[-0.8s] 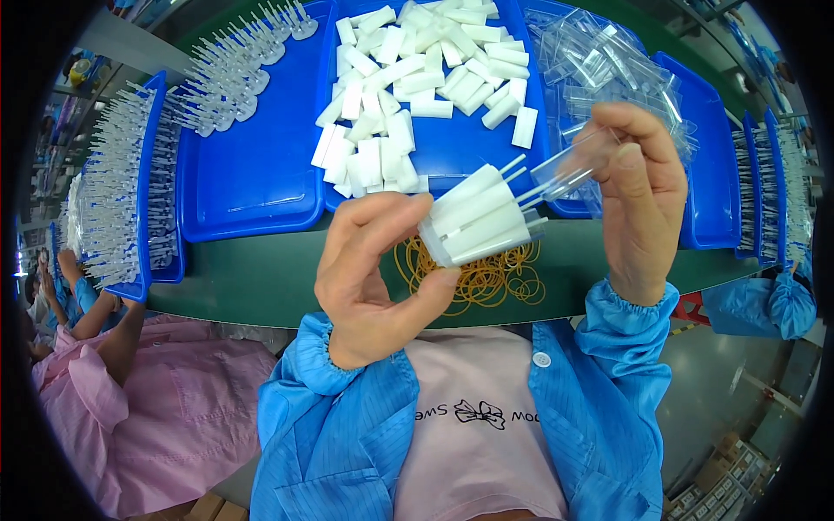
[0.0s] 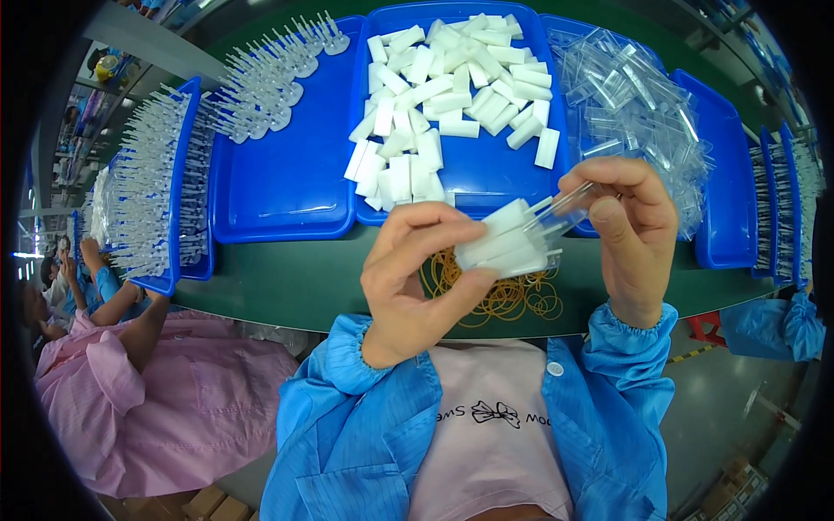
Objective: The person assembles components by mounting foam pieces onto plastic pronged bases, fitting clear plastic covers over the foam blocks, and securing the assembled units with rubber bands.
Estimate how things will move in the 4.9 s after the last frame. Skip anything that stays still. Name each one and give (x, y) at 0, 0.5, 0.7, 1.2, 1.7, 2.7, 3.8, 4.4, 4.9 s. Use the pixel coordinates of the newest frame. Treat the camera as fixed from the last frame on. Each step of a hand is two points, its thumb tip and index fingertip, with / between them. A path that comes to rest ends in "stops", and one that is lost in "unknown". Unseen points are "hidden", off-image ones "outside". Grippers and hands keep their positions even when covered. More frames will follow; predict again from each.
pronged plastic base with white foam blocks: (506, 242) (481, 235) (475, 237) (486, 257) (486, 311) (497, 230) (520, 254) (458, 196) (413, 177)
clear plastic cover: (573, 206) (538, 213) (528, 219) (530, 238) (527, 280) (552, 228) (532, 275) hidden hidden
left hand: (488, 276)/(475, 224) (470, 250)/(467, 216) (463, 246)/(457, 212) (467, 253)/(467, 229) (478, 286)/(492, 275) (477, 271)/(457, 218) (489, 305)/(488, 269) (443, 256)/(404, 179) (426, 235)/(384, 158)
right hand: (595, 207)/(584, 166) (570, 217)/(566, 176) (560, 228)/(561, 189) (562, 240)/(568, 225) (558, 279)/(567, 273) (590, 224)/(580, 184) (565, 280)/(579, 255) (587, 136)/(583, 108) (584, 176)/(582, 149)

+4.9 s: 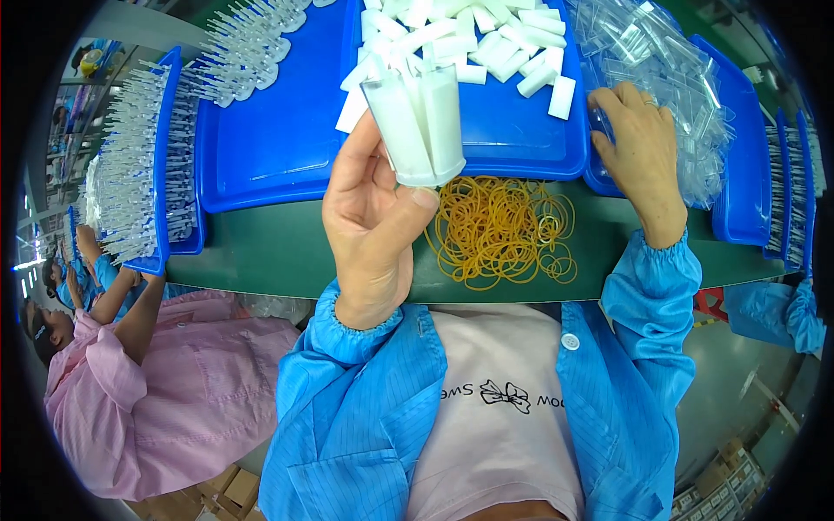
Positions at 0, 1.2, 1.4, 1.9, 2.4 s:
pronged plastic base with white foam blocks: (417, 125) (512, 177) (518, 178) (478, 157) (456, 143)
clear plastic cover: hidden (555, 112) (569, 111) (534, 115) (522, 118)
left hand: (434, 190)/(383, 105) (475, 225)/(476, 155) (513, 247)/(482, 173) (473, 179)/(459, 140) (453, 165)/(434, 120)
right hand: (602, 133)/(601, 104) (577, 131)/(535, 52) (590, 131)/(552, 57) (552, 131)/(536, 58) (553, 126)/(550, 81)

